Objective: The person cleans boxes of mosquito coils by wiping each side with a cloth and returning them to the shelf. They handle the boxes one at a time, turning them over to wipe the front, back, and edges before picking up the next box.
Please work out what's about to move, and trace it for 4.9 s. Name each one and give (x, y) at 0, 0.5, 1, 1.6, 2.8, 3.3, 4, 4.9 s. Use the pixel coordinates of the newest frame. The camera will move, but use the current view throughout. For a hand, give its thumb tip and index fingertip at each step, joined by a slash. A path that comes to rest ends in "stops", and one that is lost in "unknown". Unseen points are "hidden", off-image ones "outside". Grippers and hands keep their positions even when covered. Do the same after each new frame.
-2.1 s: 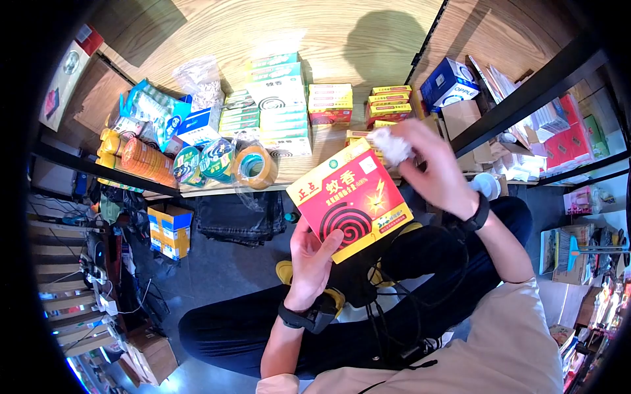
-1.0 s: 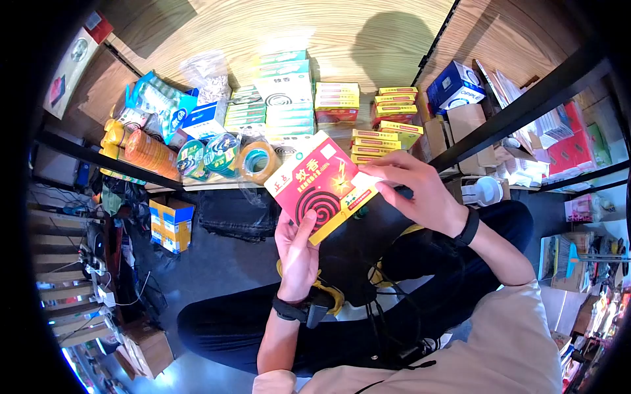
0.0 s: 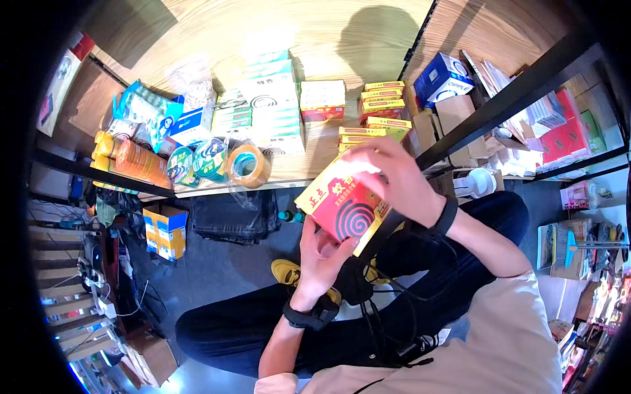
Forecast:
red and yellow mosquito coil box: (345, 202) (333, 197) (330, 198) (329, 200) (329, 199) (337, 201) (330, 202) (320, 204)
small white wiping cloth: (359, 165) (332, 202) (330, 205) (330, 207) (330, 206) (346, 167) (339, 186) (365, 143)
left hand: (357, 237)/(330, 200) (353, 235)/(327, 197) (354, 236)/(327, 198) (354, 235)/(328, 200) (354, 235)/(328, 199) (352, 235)/(326, 201) (330, 226)/(317, 205) (311, 217)/(295, 203)
right hand: (358, 176)/(348, 159) (348, 207)/(339, 191) (347, 210)/(337, 194) (347, 210)/(335, 195) (348, 210)/(335, 194) (359, 171)/(351, 156) (354, 192)/(343, 176) (373, 151)/(373, 144)

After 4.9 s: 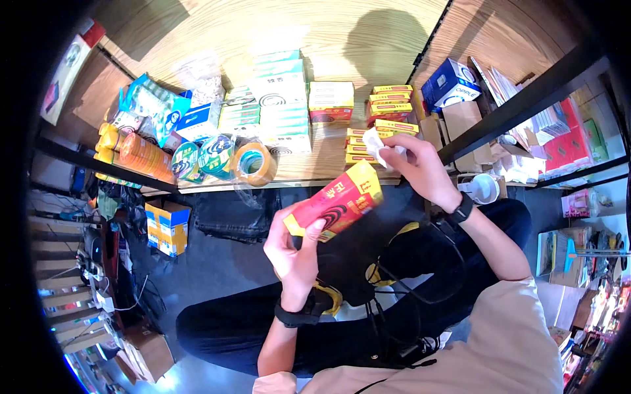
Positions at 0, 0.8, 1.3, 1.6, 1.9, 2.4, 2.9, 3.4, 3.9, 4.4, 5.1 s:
red and yellow mosquito coil box: (335, 203) (313, 201) (358, 246) (359, 212) (358, 217) (284, 201) (304, 225) (269, 179) (274, 185) (274, 185) (313, 210)
small white wiping cloth: (376, 145) (332, 246) (338, 230) (372, 162) (363, 171) (350, 209) (346, 224) (305, 156) (333, 103) (305, 140) (320, 198)
left hand: (321, 217)/(305, 202) (307, 218)/(303, 193) (371, 245)/(361, 218) (351, 233)/(334, 209) (345, 236)/(329, 205) (271, 210)/(274, 198) (305, 215)/(318, 204) (268, 224)/(283, 213) (271, 222)/(279, 219) (244, 223)/(246, 218) (210, 219)/(213, 219)
right hand: (384, 153)/(383, 146) (352, 247)/(329, 231) (357, 235)/(336, 218) (396, 171)/(388, 157) (384, 175)/(377, 164) (362, 218)/(357, 212) (357, 228)/(338, 210) (311, 163)/(309, 153) (331, 110)/(332, 97) (312, 144)/(305, 132) (326, 207)/(325, 192)

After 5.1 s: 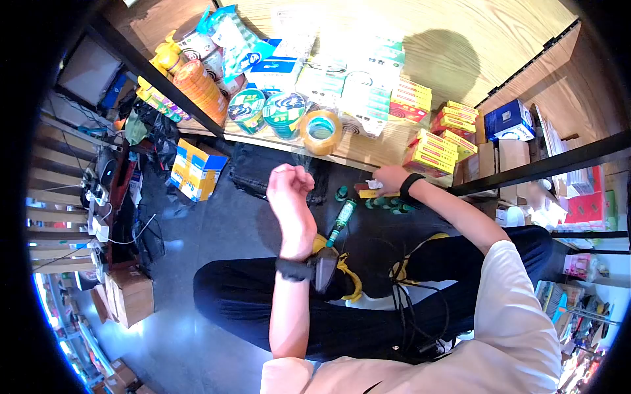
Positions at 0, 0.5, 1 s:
small white wiping cloth: (375, 184) (372, 183) (369, 173)
green bottle: (343, 217) (348, 215) (353, 207)
left hand: (289, 166)/(293, 167) (334, 242)/(324, 227) (334, 219)/(333, 218)
right hand: (378, 194)/(380, 180) (380, 192)/(378, 178) (379, 173)/(380, 167)

